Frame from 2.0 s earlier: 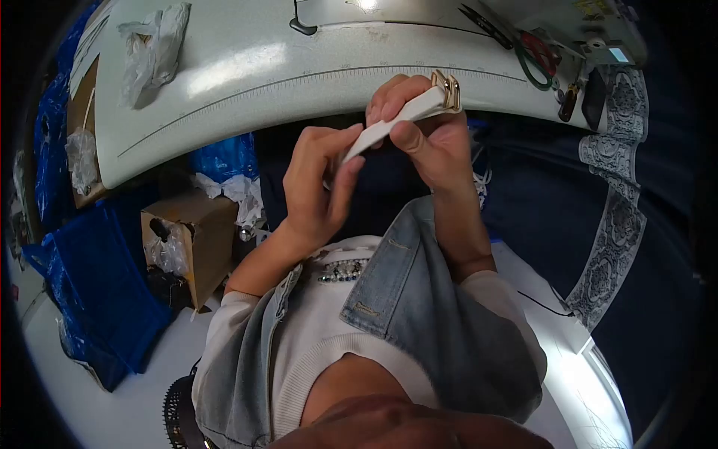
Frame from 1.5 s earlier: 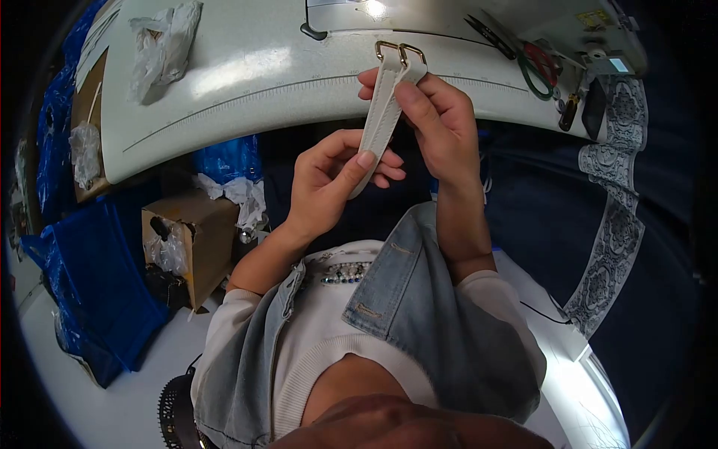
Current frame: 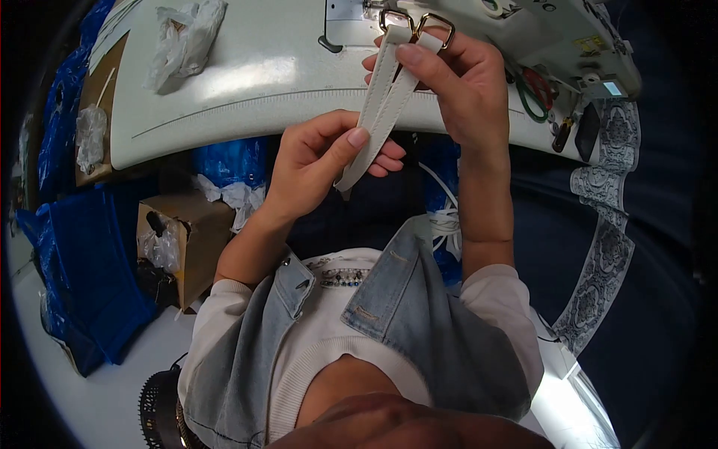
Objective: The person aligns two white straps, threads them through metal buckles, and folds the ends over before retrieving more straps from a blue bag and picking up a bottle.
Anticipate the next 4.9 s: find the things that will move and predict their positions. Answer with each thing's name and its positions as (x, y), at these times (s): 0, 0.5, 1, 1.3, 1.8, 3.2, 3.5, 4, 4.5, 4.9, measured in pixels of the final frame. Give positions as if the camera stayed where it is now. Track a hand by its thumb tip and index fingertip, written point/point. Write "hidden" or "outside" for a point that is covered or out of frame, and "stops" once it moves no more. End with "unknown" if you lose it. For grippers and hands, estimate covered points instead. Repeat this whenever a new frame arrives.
white strap with gold buckles: (371, 110) outside outside outside outside (433, 6) (431, 29) (449, 47) (451, 60) (433, 81)
white strap with gold buckles: (388, 116) outside outside outside outside (463, 21) (455, 44) (464, 63) (463, 76) (443, 98)
left hand: (362, 132)/(386, 128) (383, 28)/(427, 25) (446, 17)/(483, 14) (439, 26)/(474, 18) (439, 28)/(471, 21) (392, 119)/(409, 102) (372, 165)/(390, 147) (348, 197)/(361, 185) (322, 205)/(338, 191) (294, 213)/(308, 197)

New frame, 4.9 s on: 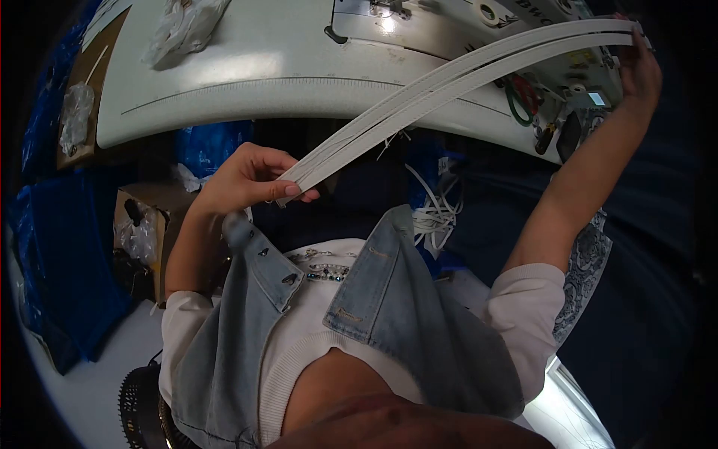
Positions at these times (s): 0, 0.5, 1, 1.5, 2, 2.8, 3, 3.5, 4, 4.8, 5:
white strap with gold buckles: (441, 76) (440, 82) (444, 93) (434, 95) (406, 98) (419, 93) (454, 90) (392, 73) (387, 76) (354, 74) (353, 66)
white strap with gold buckles: (449, 92) (444, 97) (448, 108) (437, 113) (407, 115) (421, 103) (453, 101) (390, 88) (385, 92) (352, 91) (352, 87)
left hand: (296, 192)/(311, 177) (277, 177)/(291, 160) (273, 179)/(287, 159) (263, 161)/(285, 151) (267, 151)/(284, 150) (254, 121)/(260, 115) (218, 117)/(222, 108) (168, 97)/(171, 89) (160, 90)/(164, 84) (162, 82)/(168, 80) (162, 79)/(169, 76)

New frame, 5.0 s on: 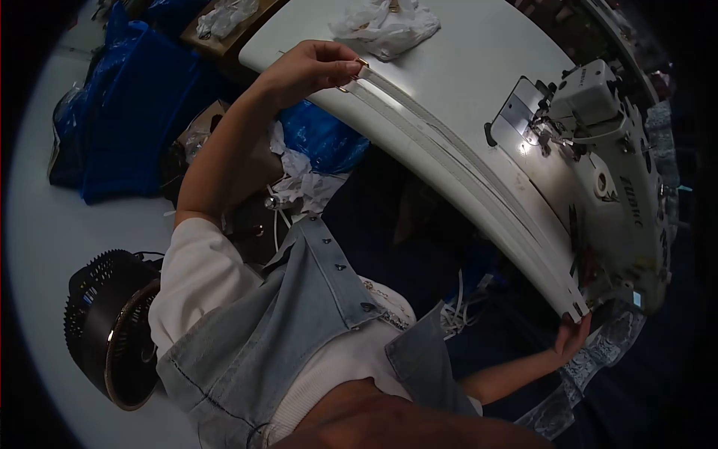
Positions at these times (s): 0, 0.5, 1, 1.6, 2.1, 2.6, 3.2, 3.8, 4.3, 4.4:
white strap with gold buckles: (491, 174) (507, 190) (522, 230) (513, 233) (530, 236) (532, 234) (528, 228) (525, 230) (520, 205) (520, 206)
white strap with gold buckles: (480, 189) (498, 205) (503, 259) (500, 256) (498, 228) (495, 222) (486, 218) (488, 225) (504, 216) (505, 218)
left hand: (356, 67)/(360, 67) (375, 89)/(381, 89) (404, 137)/(405, 145) (400, 134)/(400, 138) (332, 69)/(339, 65) (326, 57)/(333, 56) (311, 44)/(317, 44) (330, 51)/(332, 53) (390, 74)/(391, 75) (392, 80)/(393, 79)
right hand: (588, 322)/(587, 305) (588, 325)/(586, 309) (590, 351)/(590, 335) (588, 356)/(586, 343) (594, 339)/(590, 336) (595, 340)/(595, 331) (593, 356)/(593, 348) (591, 352)/(596, 338) (588, 349)/(586, 337) (588, 347)/(586, 334)

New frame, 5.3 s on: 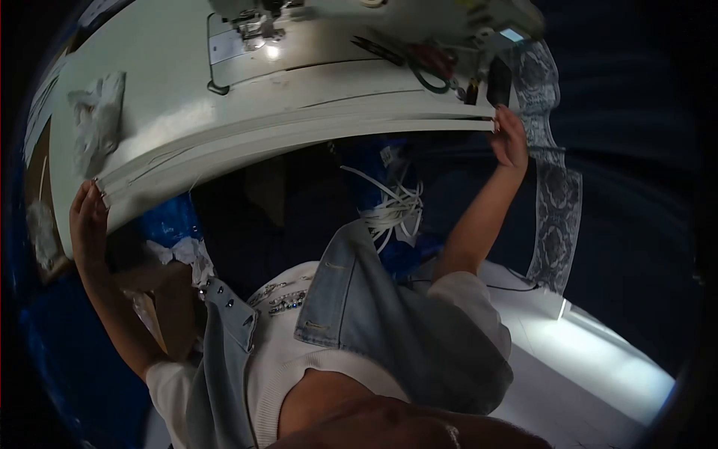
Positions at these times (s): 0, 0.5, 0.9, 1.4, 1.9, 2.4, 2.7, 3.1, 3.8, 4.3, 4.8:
white strap with gold buckles: (292, 121) (328, 125) (375, 204) (368, 198) (377, 183) (367, 166) (280, 185) (225, 181) (230, 215) (214, 196) (247, 182)
white strap with gold buckles: (295, 137) (303, 147) (385, 210) (384, 193) (404, 195) hidden hidden hidden hidden hidden hidden
white strap with gold buckles: hidden hidden hidden hidden hidden (446, 171) (267, 147) (211, 155) (227, 193) (206, 169) (246, 166)
left hand: (91, 189)/(96, 184) (77, 185)/(78, 170) (326, 247)/(308, 241) (356, 211)/(326, 205) (346, 180)/(344, 178) (275, 172)/(276, 168) (201, 181)/(206, 159) (167, 166)/(175, 140) (95, 196)/(99, 163) (56, 213)/(59, 178) (37, 230)/(33, 213)
right hand: (503, 114)/(497, 106) (491, 140)/(483, 135) (470, 195)/(467, 189) (412, 215)/(409, 217) (420, 240)/(418, 239) (462, 170)/(465, 165) (286, 156)/(283, 140) (226, 160)/(231, 150) (306, 206)/(306, 219) (393, 185)/(386, 188) (437, 172)/(426, 172)

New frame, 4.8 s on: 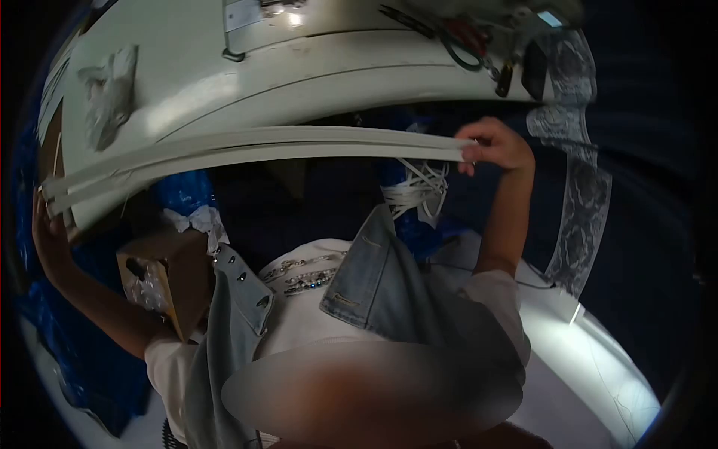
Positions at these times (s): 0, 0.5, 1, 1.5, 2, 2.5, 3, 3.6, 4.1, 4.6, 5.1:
white strap with gold buckles: (258, 153) (264, 118) (282, 112) (279, 140) (290, 134) (286, 136) (262, 127) (290, 104) (307, 99) (323, 108) (341, 113)
white strap with gold buckles: (258, 136) (261, 98) (281, 94) (277, 114) (288, 112) (284, 117) (258, 105) (287, 82) (305, 76) (323, 84) (339, 95)
left hand: (46, 206)/(43, 190) (48, 197)/(49, 185) (52, 205)/(62, 183) (60, 196)/(63, 183) (68, 191)/(72, 179) (76, 191)/(79, 177) (74, 182)/(77, 164) (83, 175)/(84, 155) (73, 181)/(81, 161) (80, 185)/(89, 163) (71, 178)/(75, 167)
right hand: (467, 155)/(454, 153) (464, 102)/(453, 91) (468, 102)/(460, 95) (483, 117)/(475, 115) (489, 116)/(477, 115) (488, 116)/(472, 101) (515, 118)/(504, 106) (518, 108)/(507, 100) (523, 105)/(516, 102) (529, 112)/(518, 105) (544, 119)/(534, 108)

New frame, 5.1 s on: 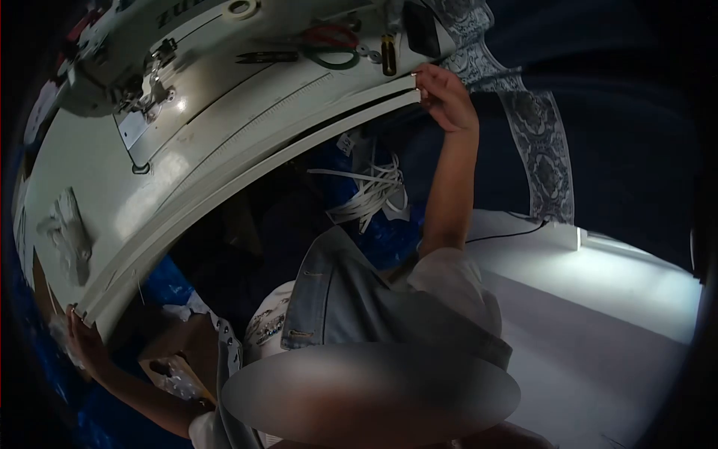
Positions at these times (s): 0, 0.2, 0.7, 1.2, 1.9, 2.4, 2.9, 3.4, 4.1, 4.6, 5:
white strap with gold buckles: (230, 184) (230, 185) (214, 196) (206, 190) (197, 199) (185, 214) (222, 205) (260, 185) (236, 184) (151, 342) (111, 268)
white strap with gold buckles: (221, 169) (220, 170) (206, 177) (197, 170) (187, 183) (176, 200) (207, 188) (246, 166) (226, 164) (145, 331) (108, 249)
left hand: (70, 315)/(70, 305) (77, 320)/(70, 308) (78, 320)/(71, 308) (79, 312)/(75, 301) (77, 312)/(79, 304) (78, 315)/(79, 304) (91, 324)/(92, 312) (100, 342)/(94, 316) (89, 299)/(86, 280) (79, 311)/(79, 274) (87, 287)/(75, 267)
right hand: (430, 77)/(415, 71) (421, 80)/(408, 78) (425, 89)/(405, 83) (389, 82)/(382, 86) (384, 65)/(380, 67) (402, 65)/(399, 68) (423, 71)/(423, 79) (434, 83)/(425, 86) (423, 90)/(417, 93) (173, 241)/(150, 199) (116, 252)/(106, 233)

